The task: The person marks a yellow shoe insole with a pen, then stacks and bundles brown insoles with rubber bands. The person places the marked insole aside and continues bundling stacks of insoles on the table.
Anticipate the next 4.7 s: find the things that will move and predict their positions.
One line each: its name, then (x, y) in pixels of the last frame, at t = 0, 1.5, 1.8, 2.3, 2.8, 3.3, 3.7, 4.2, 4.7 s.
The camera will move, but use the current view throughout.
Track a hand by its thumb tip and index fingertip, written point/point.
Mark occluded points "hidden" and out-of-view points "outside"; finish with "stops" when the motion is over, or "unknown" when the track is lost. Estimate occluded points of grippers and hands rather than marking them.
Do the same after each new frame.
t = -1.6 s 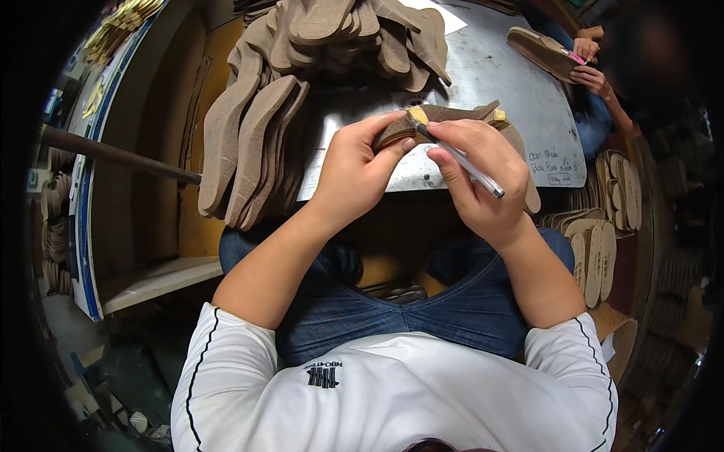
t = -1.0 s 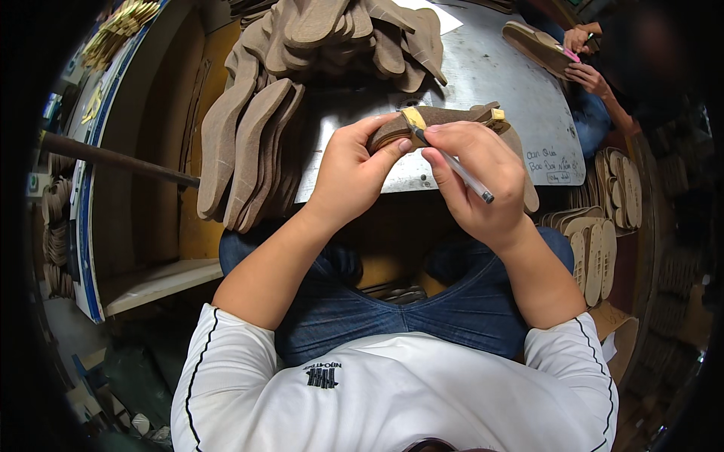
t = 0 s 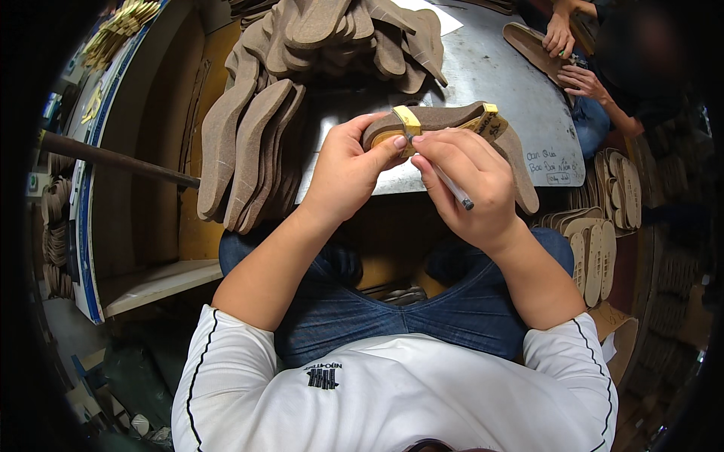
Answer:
clear ballpoint pen: (445, 179) (506, 110) hidden hidden hidden hidden hidden (596, 113) (477, 112)
yellow insole template: (436, 138) (435, 135) (531, 68) (516, 63) (525, 64) (528, 62) (542, 57) (538, 133) (437, 197)
brown insole: (434, 118) (418, 110) (424, 124) (347, 28) (333, 1) outside (322, 6) stops
brown insole: (517, 165) (517, 165) (517, 165) (517, 165) (517, 165) (517, 165) (517, 165) (512, 173) (526, 251)
left hand: (404, 137)/(408, 121) (352, 101)/(382, 111) (368, 107)/(390, 106) (317, 78)/(294, 57) (337, 37)/(322, 9) (312, 49)/(326, 10) (481, 160)/(450, 131) (423, 97)/(423, 94) (395, 146)/(431, 144)
right hand: (420, 160)/(421, 144) (475, 136)/(486, 109) (557, 88)/(553, 84) (541, 84)/(541, 84) (545, 82)/(547, 78) (545, 78)/(552, 76) (553, 74)/(559, 69) (571, 102)/(567, 87) (429, 149)/(452, 106)

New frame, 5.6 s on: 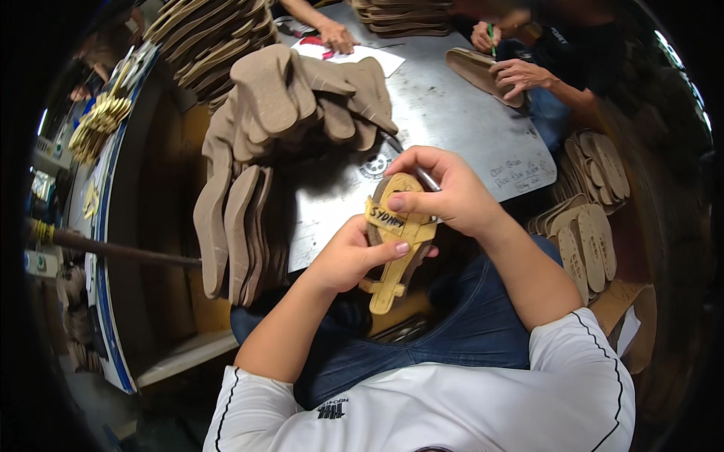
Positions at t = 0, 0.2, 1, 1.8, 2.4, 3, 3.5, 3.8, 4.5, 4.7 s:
clear ballpoint pen: (416, 167) (412, 168) (395, 157) (402, 149) (384, 218) (386, 219) (416, 162) (414, 169) (419, 197) (404, 213)
yellow insole template: (398, 241) (394, 240) (392, 247) (384, 235) (336, 196) (335, 197) (382, 235) (387, 236) (368, 206) (368, 206)
brown insole: (394, 243) (390, 242) (381, 246) (376, 238) (330, 204) (330, 204) (376, 234) (379, 234) (369, 195) (370, 195)
left hand: (408, 243)/(421, 227) (407, 247)/(421, 220) (393, 245)/(420, 226) (389, 225)/(396, 202) (318, 173)/(329, 149) (325, 175)/(332, 147) (388, 225)/(398, 191) (395, 228)/(403, 200) (369, 224)/(379, 186) (366, 226)/(379, 191)
right hand: (390, 204)/(388, 179) (390, 207)/(385, 181) (391, 209)/(398, 193) (386, 185)/(390, 179) (361, 245)/(356, 224) (369, 246)/(366, 224) (390, 186)/(393, 161) (387, 196)/(390, 176) (391, 205)/(385, 185) (381, 219)/(375, 201)

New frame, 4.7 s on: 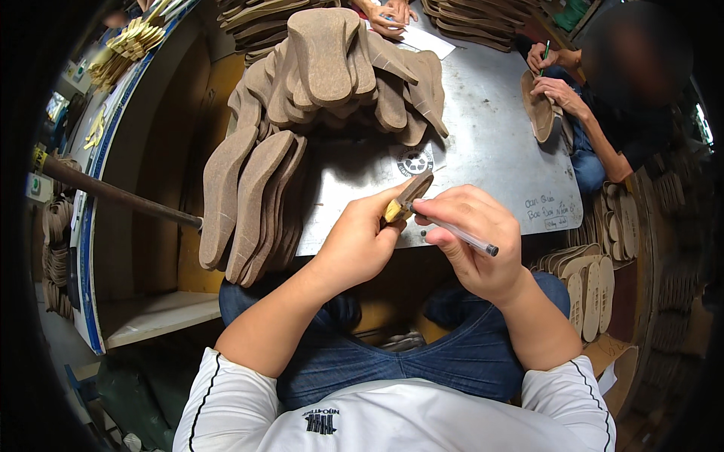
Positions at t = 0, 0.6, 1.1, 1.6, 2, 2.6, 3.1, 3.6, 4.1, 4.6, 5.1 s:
clear ballpoint pen: (452, 228) (445, 245) (448, 243) (447, 245) (460, 235) (501, 183) (504, 181) (505, 179) (510, 175) (494, 178) (488, 187)
yellow insole template: (403, 207) (399, 209) (402, 213) (396, 242) (396, 243) (404, 224) stops
brown insole: (407, 195) (406, 197) (408, 199) (388, 238) (387, 241) (398, 224) stops
left hand: (395, 228)/(418, 193) (391, 228)/(416, 186) (402, 230)/(421, 199) (416, 235)/(427, 203) (414, 234)/(423, 200) (405, 209)/(408, 180) (399, 210)/(406, 180) (399, 208)/(412, 184) (403, 222)/(419, 191) (386, 190)/(406, 174) (391, 195)/(406, 174)
right hand: (425, 228)/(426, 208) (417, 233)/(421, 221) (422, 236)/(426, 223) (422, 234)/(425, 224) (434, 224)/(437, 212) (460, 192)/(463, 187) (461, 189)/(465, 184) (466, 184)/(468, 181) (477, 177)/(474, 178) (458, 189)/(454, 186) (451, 198)/(450, 189)

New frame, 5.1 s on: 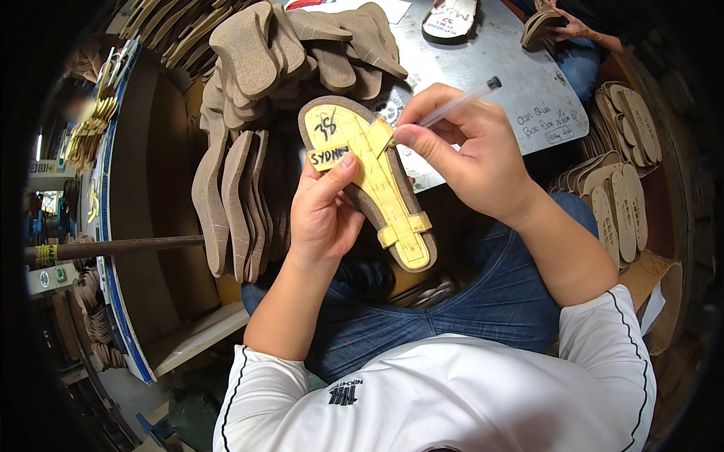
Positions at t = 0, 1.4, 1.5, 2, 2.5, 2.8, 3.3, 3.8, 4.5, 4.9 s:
clear ballpoint pen: (443, 112) (420, 95) (435, 82) (425, 137) (403, 202) (411, 200) (410, 202) (412, 201) (460, 119) (524, 67)
yellow insole template: (373, 181) (396, 208) (396, 195) (375, 162) (372, 164) (373, 186) (370, 215) (368, 215) (381, 212) (404, 125)
brown insole: (368, 184) (388, 207) (385, 195) (366, 163) (366, 165) (363, 176) (362, 208) (360, 208) (372, 203) (390, 103)
left hand: (349, 154)/(363, 129) (408, 204)/(412, 177) (405, 200)/(408, 175) (358, 187)/(360, 180) (360, 189)/(362, 184) (373, 197)/(366, 199) (384, 194)/(376, 193) (384, 192)/(380, 191) (392, 204)/(394, 193) (356, 150)/(355, 121)
right hand: (404, 137)/(402, 128) (405, 144)/(410, 140) (409, 129)/(412, 127) (396, 141)/(391, 148) (377, 186)/(362, 176) (380, 187)/(368, 177) (380, 185)/(369, 176) (379, 186)/(368, 177) (413, 150)/(414, 135) (470, 72)/(473, 61)

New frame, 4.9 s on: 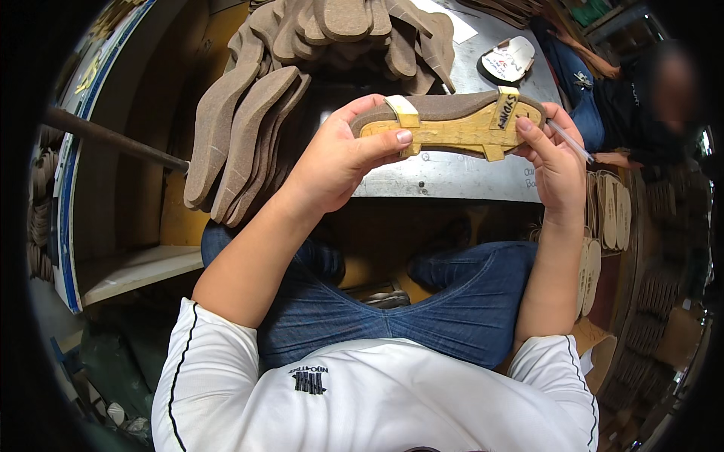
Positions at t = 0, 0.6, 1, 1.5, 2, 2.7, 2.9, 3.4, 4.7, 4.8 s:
clear ballpoint pen: (563, 136) (566, 137) (565, 140) (495, 160) (479, 174) (477, 183) (459, 179) (455, 191) stops
yellow insole template: (450, 133) (451, 128) (451, 126) (448, 151) (452, 137) (446, 143) (437, 143) (445, 142) (439, 110) (438, 110)
brown insole: (448, 110) (447, 104) (446, 102) (445, 134) (446, 117) (444, 122) (444, 130) (444, 127) (427, 97) (426, 97)
left hand: (408, 135)/(409, 110) (406, 127)/(412, 105) (400, 121)/(409, 103) (418, 157)/(426, 138) (406, 138)/(417, 121) (406, 141)/(416, 124) (417, 156)/(427, 135) (412, 153)/(424, 134) (383, 112)/(399, 104) (383, 112)/(400, 104)
right hand: (522, 119)/(525, 111) (525, 117)/(527, 105) (536, 110)/(539, 92) (466, 148)/(469, 123) (452, 158)/(451, 139) (448, 161)/(447, 143) (433, 164)/(435, 144) (428, 170)/(429, 155) stops

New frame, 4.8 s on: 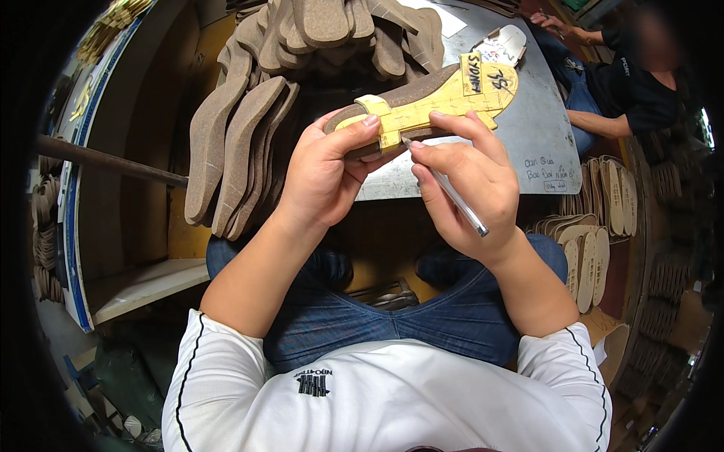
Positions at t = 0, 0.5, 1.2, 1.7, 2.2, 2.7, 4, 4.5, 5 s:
clear ballpoint pen: (447, 186) (444, 186) (443, 190) (421, 202) (419, 204) (419, 199) (514, 119) (521, 127) (521, 123)
yellow insole template: (428, 108) (426, 108) (421, 104) (414, 115) (412, 115) (411, 113) (456, 104) (488, 118) (492, 121)
brown insole: (414, 96) (413, 96) (408, 94) (404, 103) (401, 105) (400, 104) (406, 132) (398, 129) (392, 124)
left hand: (371, 116)/(388, 106) (370, 118)/(388, 110) (363, 114)/(381, 107) (374, 123)/(386, 114) (370, 123)/(382, 118) (365, 120)/(381, 118) (334, 92)/(385, 115) (354, 103)/(371, 118) (361, 117)/(350, 104)
right hand: (424, 169)/(418, 153) (419, 167)/(414, 152) (421, 172)/(416, 159) (398, 183)/(395, 166) (396, 185)/(394, 171) (395, 184)/(392, 167) (469, 153)/(496, 99) (491, 132)/(515, 112) (522, 119)/(518, 102)

